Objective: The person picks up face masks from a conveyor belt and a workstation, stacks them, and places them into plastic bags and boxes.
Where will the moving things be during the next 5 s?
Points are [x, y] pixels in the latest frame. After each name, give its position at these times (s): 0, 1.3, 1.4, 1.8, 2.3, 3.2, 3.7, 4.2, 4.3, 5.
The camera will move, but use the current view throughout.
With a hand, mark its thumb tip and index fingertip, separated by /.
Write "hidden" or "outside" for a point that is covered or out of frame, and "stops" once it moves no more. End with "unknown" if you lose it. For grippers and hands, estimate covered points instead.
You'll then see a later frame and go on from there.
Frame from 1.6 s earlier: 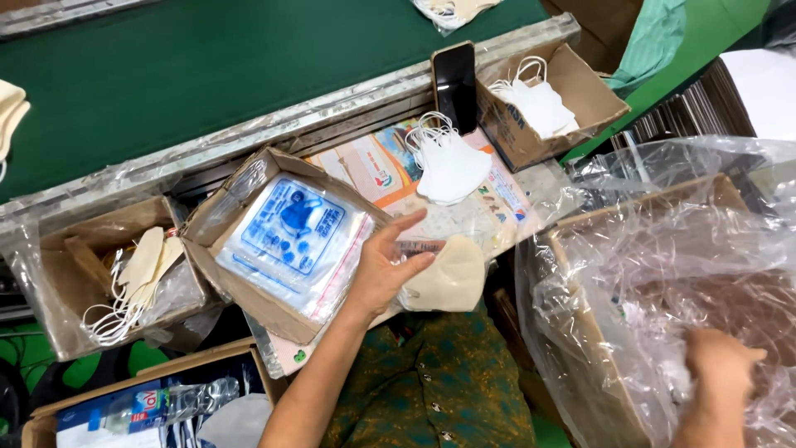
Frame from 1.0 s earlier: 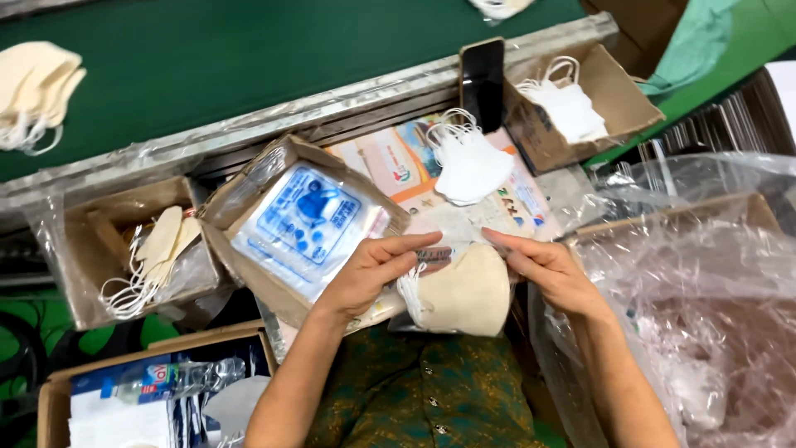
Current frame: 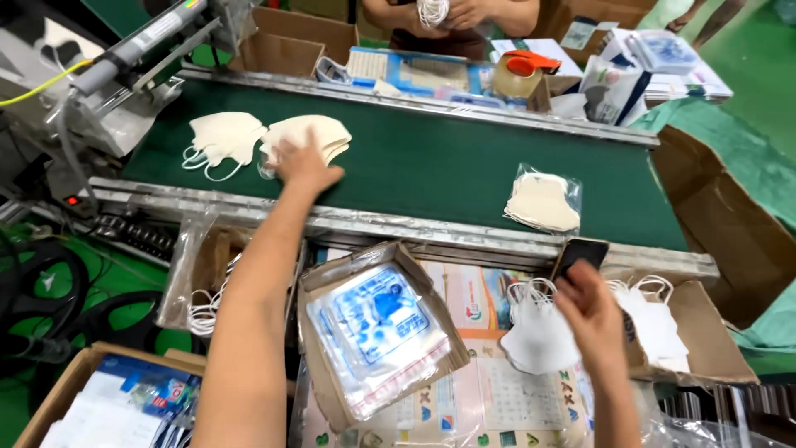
stack of cream face masks: [306, 141] [505, 420] [498, 434] outside [512, 403] [457, 425] [502, 428] outside outside outside
clear plastic bag with blue print: hidden hidden hidden [388, 323] [385, 318] [437, 402] [477, 419] [481, 446] outside outside
left hand: [336, 174]/[308, 126] [487, 425]/[483, 373] [488, 436]/[477, 372] outside/[497, 432] [414, 338]/[411, 333] [457, 396]/[450, 337] outside/[500, 352] [499, 436]/[511, 397] [501, 431]/[514, 401] outside/[544, 403]
right hand: [563, 295]/[585, 264] [498, 429]/[518, 376] [492, 419]/[498, 384] [484, 410]/[492, 361] [495, 405]/[506, 379] [471, 396]/[473, 374] outside/[532, 434] outside/[513, 425] outside/[512, 437] [605, 433]/[625, 437]

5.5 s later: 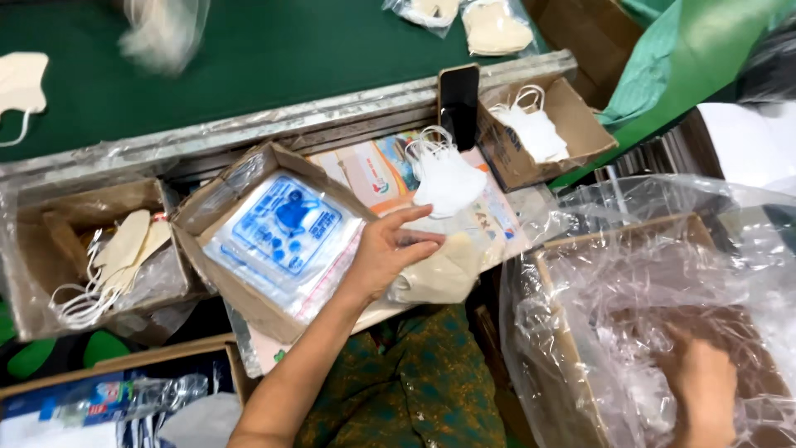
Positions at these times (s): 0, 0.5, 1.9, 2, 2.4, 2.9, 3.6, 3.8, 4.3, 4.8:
stack of cream face masks: [438, 271] [434, 279] [339, 30] stops
stack of cream face masks: [19, 82] [19, 82] [19, 82] [19, 82] [19, 82] [19, 82] [19, 82] [19, 82] [123, 76] [402, 201]
clear plastic bag with blue print: [438, 268] [433, 274] [343, 30] stops
left hand: [430, 244]/[429, 206] [406, 253]/[416, 219] [152, 97]/[131, 76] [152, 97]/[132, 74] [153, 109]/[141, 69] [163, 91]/[108, 39] [118, 87]/[4, 16] [134, 92]/[40, 13] [147, 84]/[144, 72] [377, 194]/[372, 165]
right hand: [654, 358]/[667, 326] [478, 245]/[460, 234] [357, 142]/[353, 121] [358, 147]/[351, 122] [360, 151]/[356, 139] [362, 153]/[358, 142] [367, 160]/[360, 150] [368, 161]/[362, 150] [367, 153]/[365, 148] [404, 181]/[400, 140]

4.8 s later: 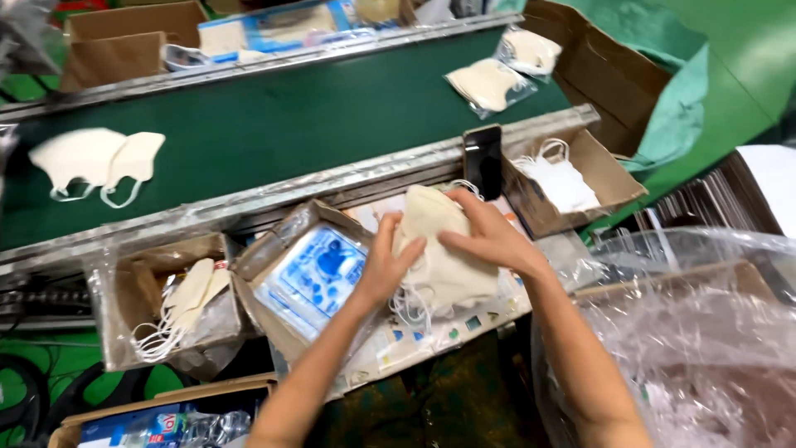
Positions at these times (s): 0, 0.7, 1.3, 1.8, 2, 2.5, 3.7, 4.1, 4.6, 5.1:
stack of cream face masks: [442, 253] [482, 269] [467, 327] [458, 344] [452, 297] [444, 302] [459, 306] [435, 314] [450, 358] [465, 352]
clear plastic bag with blue print: hidden hidden [338, 288] [338, 288] [338, 282] [334, 278] [429, 322] [434, 323] [447, 358] [461, 344]
left hand: [418, 246]/[414, 219] [454, 306]/[446, 285] [467, 329]/[466, 303] [459, 357]/[473, 331] [373, 281]/[370, 273] [365, 265]/[365, 263] [432, 335]/[401, 249] [449, 324]/[449, 298] [458, 338]/[460, 319] [465, 336]/[462, 282]
right hand: [444, 234]/[441, 197] [492, 293]/[549, 240] [458, 320]/[455, 286] [441, 339]/[435, 300] [442, 318]/[444, 295] [441, 324]/[443, 296] [478, 316]/[480, 302] [452, 323]/[459, 313] [461, 359]/[464, 339] [472, 290]/[470, 275]

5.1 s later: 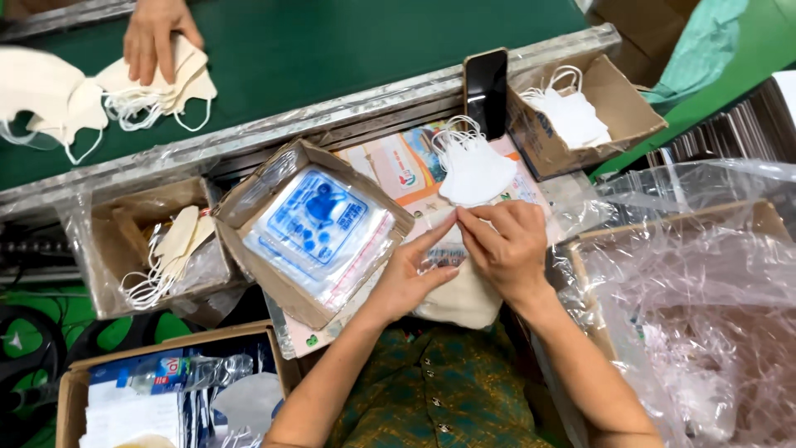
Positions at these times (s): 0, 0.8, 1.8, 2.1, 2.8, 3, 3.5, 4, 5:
stack of cream face masks: [455, 289] [474, 272] [447, 285] [419, 197] outside stops
stack of cream face masks: [56, 100] [56, 100] [56, 100] [56, 100] [56, 100] [56, 100] [56, 100] [56, 100] [173, 66]
clear plastic bag with blue print: [453, 280] [471, 266] [448, 281] [421, 191] outside stops
left hand: [456, 272]/[454, 216] [461, 261]/[454, 211] [417, 238]/[415, 239] [343, 189]/[328, 161] [296, 145]/[284, 126] [283, 131]/[261, 93] [277, 114]/[252, 88] [275, 114]/[253, 87] [181, 87]/[165, 65]
right hand: [463, 225]/[462, 208] [681, 300]/[694, 284] [529, 247]/[530, 256] [475, 170]/[501, 177] [414, 198]/[416, 196] [421, 206]/[427, 214] [418, 205]/[425, 223] stops

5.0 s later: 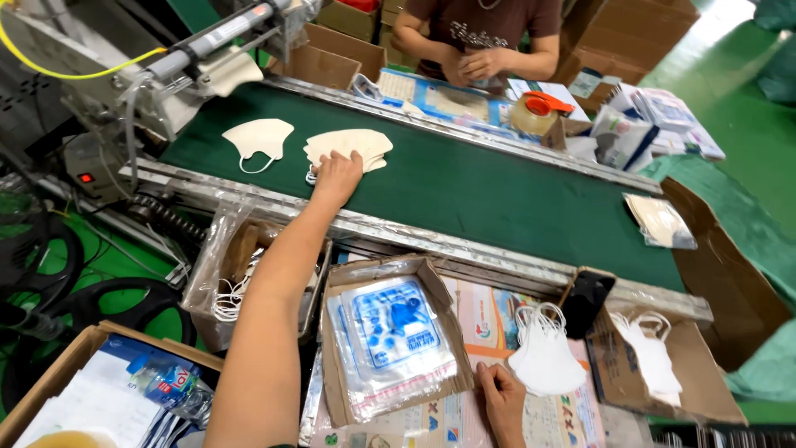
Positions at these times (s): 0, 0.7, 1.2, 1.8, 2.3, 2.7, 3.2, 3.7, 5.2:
stack of cream face masks: [347, 151] [487, 366] [588, 430] [502, 423] outside outside [507, 436] [497, 408] outside
clear plastic bag with blue print: hidden hidden hidden hidden [416, 351] [416, 351] [415, 347] [442, 416] outside
left hand: [348, 169]/[348, 151] [478, 368]/[480, 348] [494, 447]/[497, 397] outside/[484, 387] outside/[501, 387] outside [435, 351]/[434, 348] [461, 378]/[463, 372] outside/[525, 430]
right hand: [483, 367]/[484, 386] [509, 363]/[514, 332] [607, 444]/[622, 426] outside/[517, 426] outside/[523, 406] outside/[481, 436] outside/[513, 431] [491, 425]/[501, 407] outside

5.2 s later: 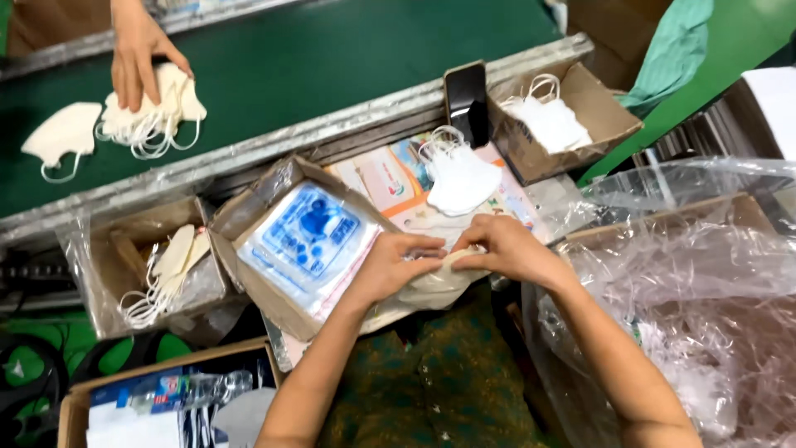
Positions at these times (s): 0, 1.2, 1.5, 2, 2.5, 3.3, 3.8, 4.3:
stack of cream face masks: [438, 280] [461, 284] [476, 291] [469, 306] [470, 309] [387, 37] stops
clear plastic bag with blue print: [433, 281] [460, 277] [475, 284] [464, 301] [464, 305] [389, 37] stops
left hand: [438, 265]/[441, 245] [449, 260]/[444, 221] [465, 263]/[464, 229] [432, 278]/[447, 248] [408, 253]/[406, 262] [264, 194]/[252, 177] [312, 197]/[311, 181] [337, 170]/[338, 156]
right hand: [457, 270]/[457, 257] [720, 317]/[729, 309] [664, 312]/[669, 287] [514, 272]/[496, 260] [529, 261]/[520, 273] [399, 181]/[394, 168] [725, 293]/[713, 299] [631, 215]/[630, 225]

